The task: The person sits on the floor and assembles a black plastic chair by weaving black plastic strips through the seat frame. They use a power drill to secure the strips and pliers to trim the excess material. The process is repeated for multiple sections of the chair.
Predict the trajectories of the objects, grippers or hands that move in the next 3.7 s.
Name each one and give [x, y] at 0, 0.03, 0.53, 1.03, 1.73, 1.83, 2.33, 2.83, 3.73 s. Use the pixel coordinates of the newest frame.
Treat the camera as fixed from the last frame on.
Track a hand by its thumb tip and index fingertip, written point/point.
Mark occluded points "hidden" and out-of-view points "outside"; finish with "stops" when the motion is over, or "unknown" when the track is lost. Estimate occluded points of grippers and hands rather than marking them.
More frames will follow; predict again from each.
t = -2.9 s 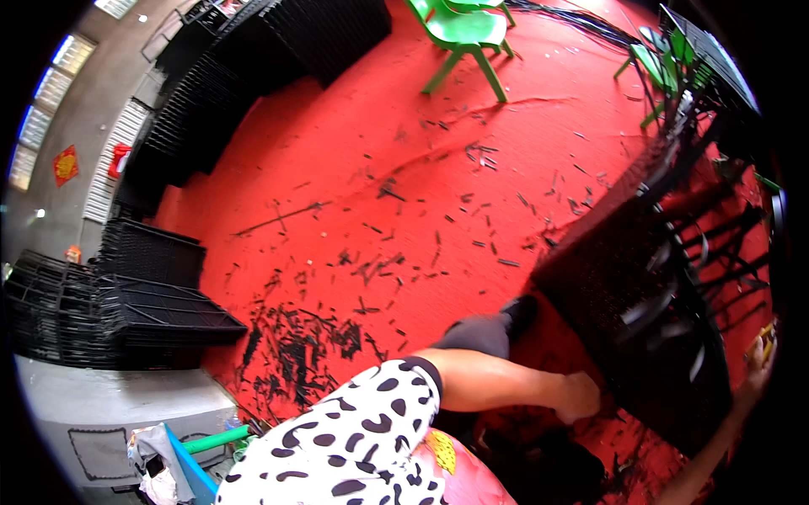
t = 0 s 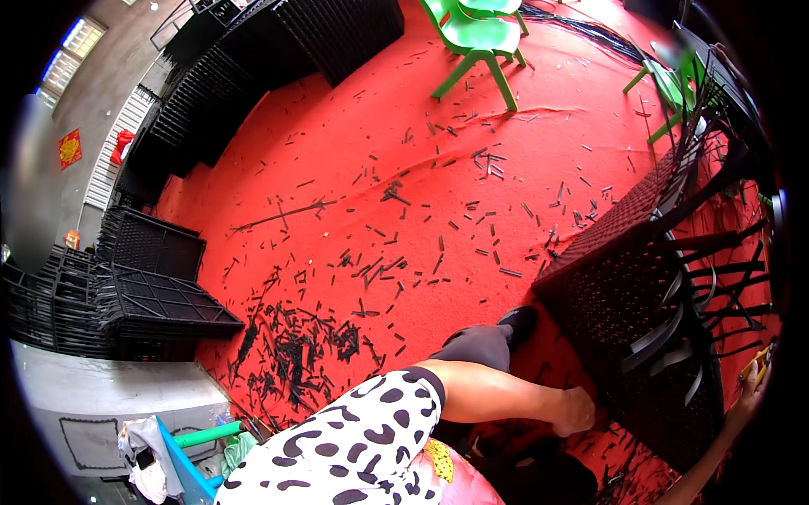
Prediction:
black woven chair frame with loose strips: [632, 309] [632, 311] [642, 332] [602, 327] [555, 357] [562, 353] [605, 328] [621, 332] [620, 334]
yellow-handled pliers: hidden hidden hidden hidden [715, 454] hidden [746, 396] hidden hidden
left hand: [562, 426]/[567, 423] [562, 426]/[567, 423] [566, 423]/[572, 419] [568, 434]/[573, 431] [561, 433]/[567, 430] [561, 434]/[567, 431] [564, 444]/[572, 440] [565, 432]/[573, 428] [579, 430]/[594, 423]

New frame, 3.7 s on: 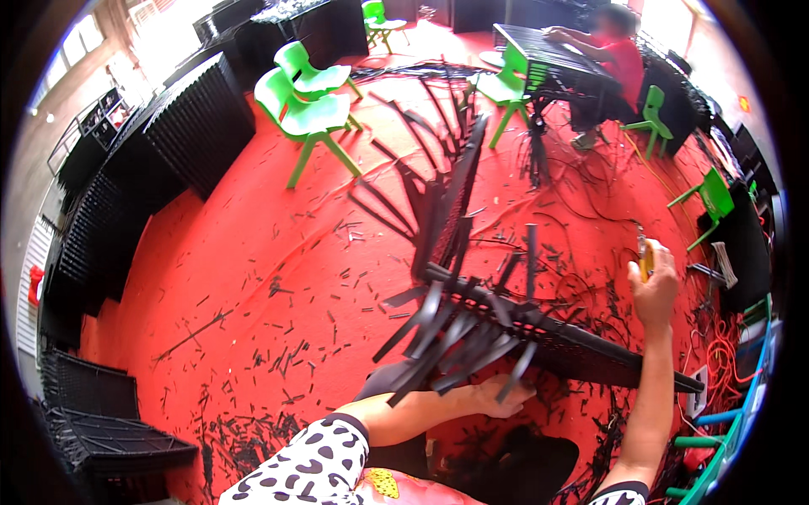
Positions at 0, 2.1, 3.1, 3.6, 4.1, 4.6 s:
black woven chair frame with loose strips: [506, 316] [502, 400] [510, 390] [483, 389] [463, 374] [468, 377]
left hand: [518, 407]/[529, 394] [514, 446]/[523, 442] [465, 468]/[473, 460] [496, 447]/[499, 433] [524, 401]/[517, 388] [521, 414]/[512, 410]

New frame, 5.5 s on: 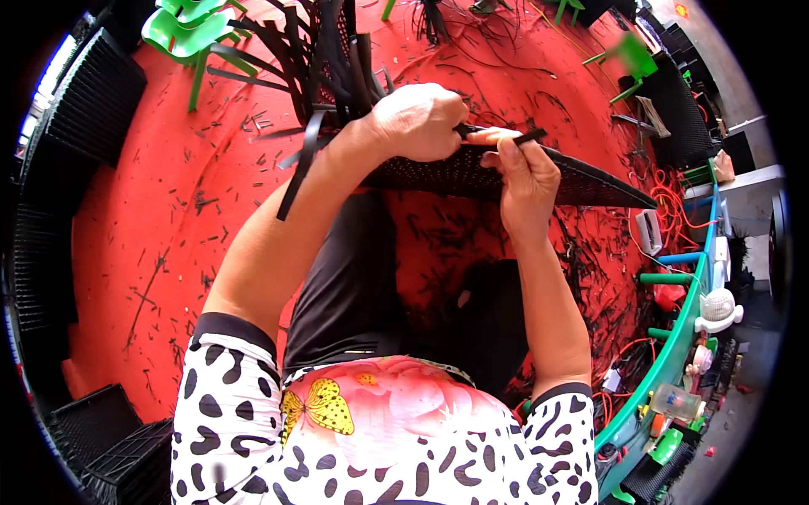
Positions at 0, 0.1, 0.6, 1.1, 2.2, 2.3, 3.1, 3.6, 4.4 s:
black woven chair frame with loose strips: [436, 164] [440, 163] [429, 174] [437, 173] [404, 147] [404, 146] [394, 144] [395, 148] [474, 147]
left hand: [450, 139]/[448, 126] [450, 138]/[447, 124] [457, 159]/[447, 151] [455, 171]/[450, 164] [469, 171]/[477, 156] [470, 169]/[478, 156] [476, 150]/[470, 148] [476, 154]/[469, 151] [456, 121]/[491, 111]
right hand: [506, 139]/[487, 139] [516, 122]/[491, 129] [500, 141]/[493, 175] [472, 86]/[477, 110] [464, 111]/[482, 124] [465, 111]/[476, 117] [485, 121]/[471, 113] [493, 116]/[477, 112] [494, 98]/[475, 89]

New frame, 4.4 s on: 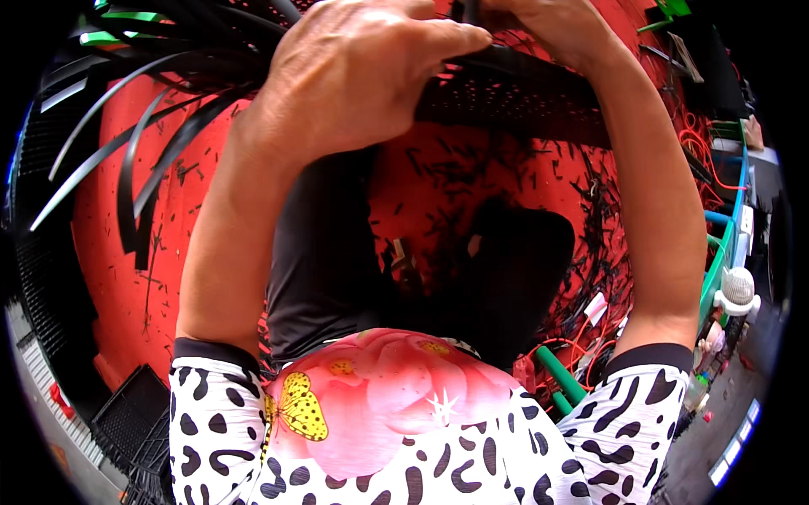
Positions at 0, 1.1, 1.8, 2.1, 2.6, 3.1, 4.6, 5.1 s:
black woven chair frame with loose strips: [455, 88] [425, 101] [435, 95] [439, 83] [437, 90] [419, 96] [440, 99] [439, 96]
left hand: [417, 53]/[477, 32] [409, 49]/[461, 24] [429, 82]/[477, 53] [423, 86]/[469, 53] [427, 90]/[462, 51] [424, 78]/[434, 48] [434, 67]/[423, 24] [435, 52]/[439, 19]
right hand: [487, 12]/[454, 0] [455, 24]/[444, 18] [456, 62]/[444, 53] [453, 74]/[440, 72] [475, 59]/[444, 67] [444, 81]/[453, 59] [442, 6]/[440, 10] [433, 14]/[434, 13]

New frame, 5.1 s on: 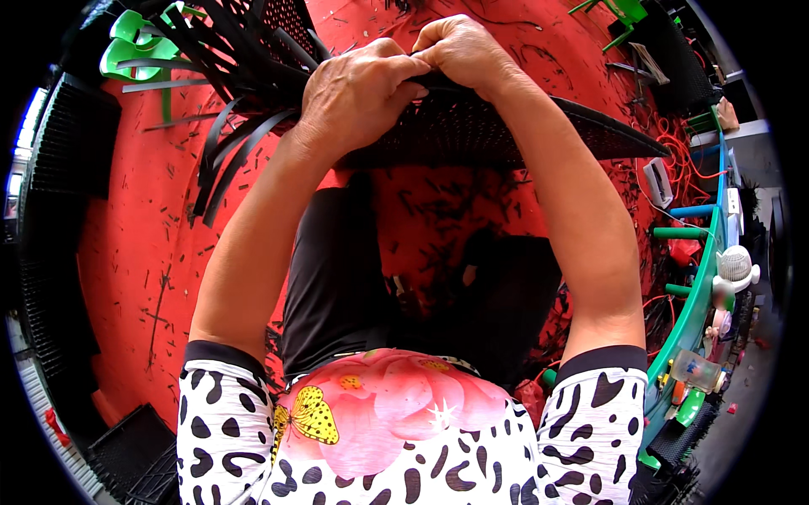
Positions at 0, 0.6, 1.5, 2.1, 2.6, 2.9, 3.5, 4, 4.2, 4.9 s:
black woven chair frame with loose strips: [423, 126] [428, 142] [536, 166] [550, 188] [538, 183] [532, 184] [485, 173] stops
gray pneumatic staple gun with orange hose: hidden hidden hidden [613, 438] [622, 446] [678, 380] [632, 276] stops
left hand: [418, 91]/[418, 65] [417, 118]/[422, 91] [506, 130]/[507, 114] [498, 133]/[511, 117] [516, 184]/[535, 162] [520, 188]/[540, 171] [520, 186]/[536, 173] stops
right hand: [414, 62]/[414, 61] [414, 88]/[413, 83] [615, 156]/[624, 140] [613, 430]/[617, 445] [613, 444]/[611, 448] [648, 405]/[649, 403] [592, 352]/[596, 337] stops

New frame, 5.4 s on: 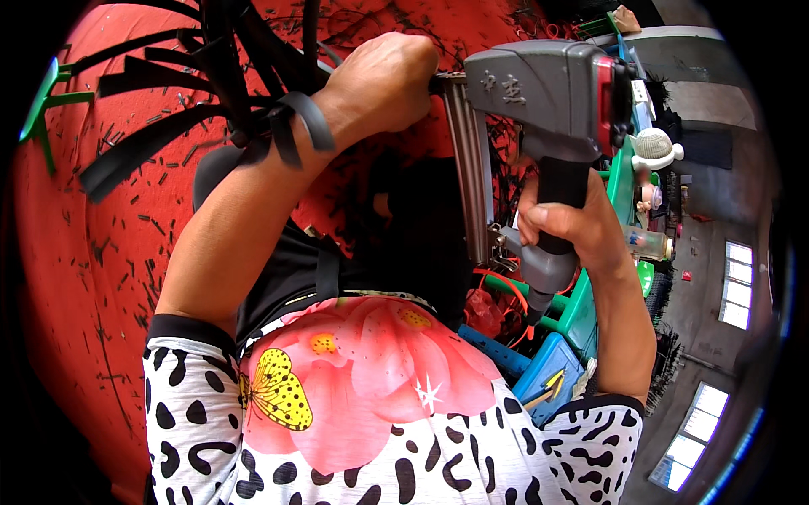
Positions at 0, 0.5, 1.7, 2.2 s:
black woven chair frame with loose strips: [367, 82] [409, 86] [396, 53] [403, 65]
gray pneumatic staple gun with orange hose: [550, 133] [616, 215] [571, 337] [571, 337]
left hand: [405, 87]/[420, 78] [385, 84]/[403, 64] outside [367, 4]/outside
right hand: [537, 213]/[523, 184] [607, 248]/[596, 231] [555, 378]/[564, 381] [562, 379]/[562, 379]

